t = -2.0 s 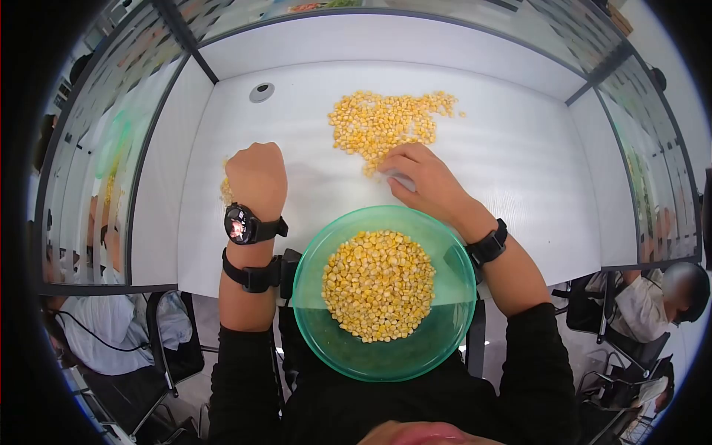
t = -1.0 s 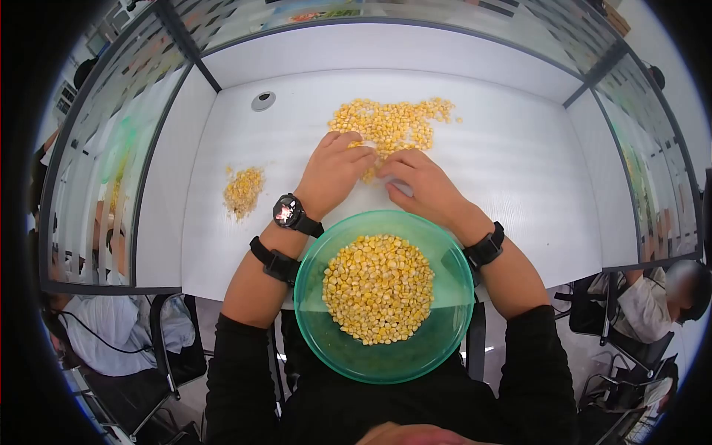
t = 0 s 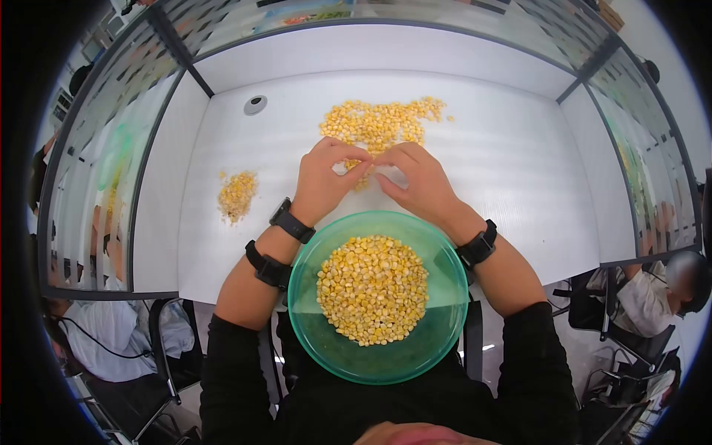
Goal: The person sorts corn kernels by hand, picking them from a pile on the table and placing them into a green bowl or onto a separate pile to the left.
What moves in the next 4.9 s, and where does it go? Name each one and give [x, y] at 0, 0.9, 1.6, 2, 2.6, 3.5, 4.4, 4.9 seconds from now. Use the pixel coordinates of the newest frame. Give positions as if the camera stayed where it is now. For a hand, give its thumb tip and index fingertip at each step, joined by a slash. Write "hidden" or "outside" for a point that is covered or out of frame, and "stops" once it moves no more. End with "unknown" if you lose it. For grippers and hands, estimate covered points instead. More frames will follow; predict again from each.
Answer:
yellow corn kernel: [372, 162] [374, 163] [374, 166] [387, 200] hidden hidden hidden hidden
left hand: [366, 167]/[366, 159] [368, 164]/[368, 159] [366, 167]/[355, 164] [368, 180]/[358, 168] [367, 175]/[363, 168] [358, 175]/[345, 175] [364, 190]/[347, 191] [369, 182]/[356, 181]
right hand: [382, 177]/[380, 164] [382, 172]/[377, 160] [380, 177]/[378, 164] [388, 202]/[385, 194] [403, 166]/[394, 178] [372, 191]/[368, 180] [374, 196]/[373, 184] [374, 193]/[372, 178]

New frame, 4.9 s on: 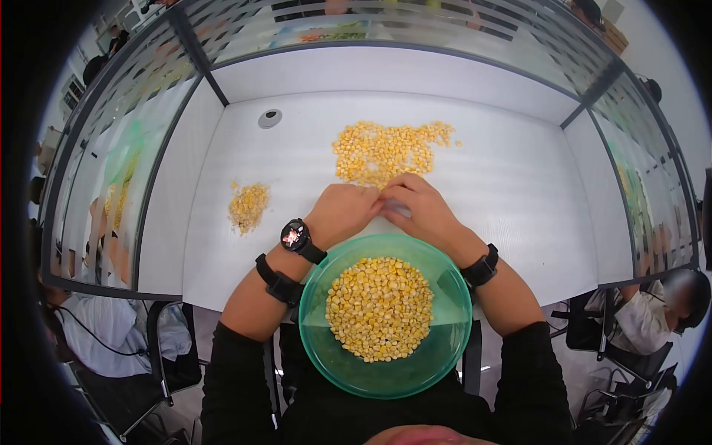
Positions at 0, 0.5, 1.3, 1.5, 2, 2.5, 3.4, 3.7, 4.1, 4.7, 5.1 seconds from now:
left hand: [381, 204]/[368, 203] [380, 205]/[373, 198] [385, 202]/[380, 198] [383, 192]/[380, 192] [378, 199]/[379, 195] [372, 203]/[373, 200] [361, 183]/[357, 168] [362, 183]/[360, 163] [356, 180]/[366, 160] [351, 180]/[359, 159] [355, 179]/[361, 164]
right hand: [385, 216]/[385, 201] [384, 211]/[384, 200] [385, 210]/[389, 200] [387, 203]/[391, 193] [389, 203]/[393, 198] [391, 207]/[394, 203] [408, 189]/[406, 184] [396, 210]/[390, 200] stops

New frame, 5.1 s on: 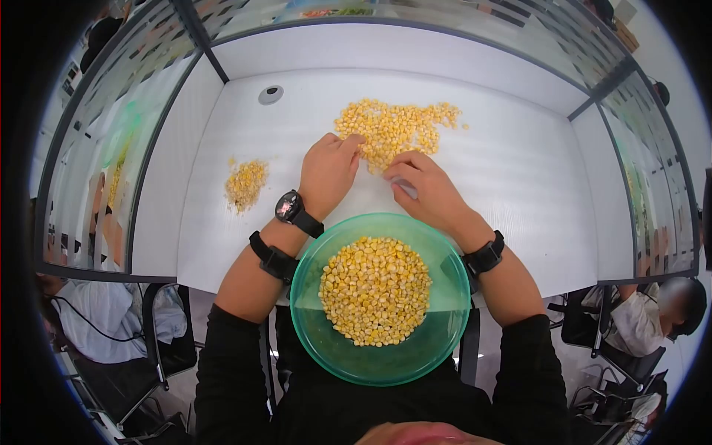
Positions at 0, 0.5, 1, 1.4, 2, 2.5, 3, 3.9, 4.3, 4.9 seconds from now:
yellow corn kernel: hidden hidden hidden hidden hidden [370, 148] [367, 150] [361, 146] [380, 201] hidden
left hand: [354, 156]/[361, 141] [353, 154]/[360, 133] [368, 169]/[384, 150] [364, 170]/[386, 154] [367, 166]/[378, 157] [365, 152]/[362, 135] [364, 154]/[363, 137] [361, 150]/[357, 136] [372, 201]/[374, 179] [349, 144]/[349, 137]

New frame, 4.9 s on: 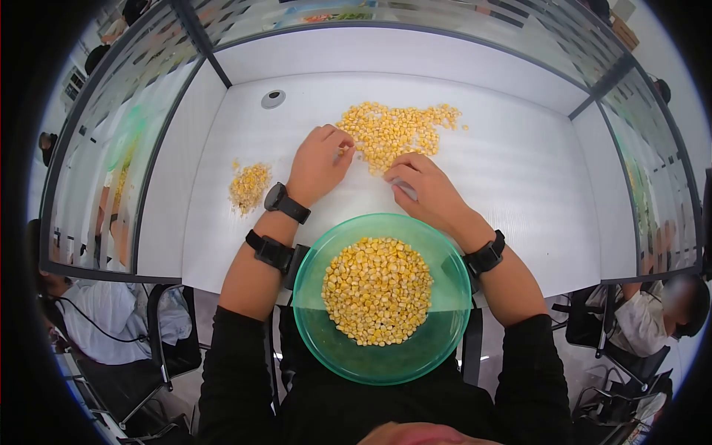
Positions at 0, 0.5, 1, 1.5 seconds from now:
left hand: [351, 147]/[351, 139] [358, 159]/[362, 153] [377, 169]/[379, 166] [381, 174]/[386, 169]

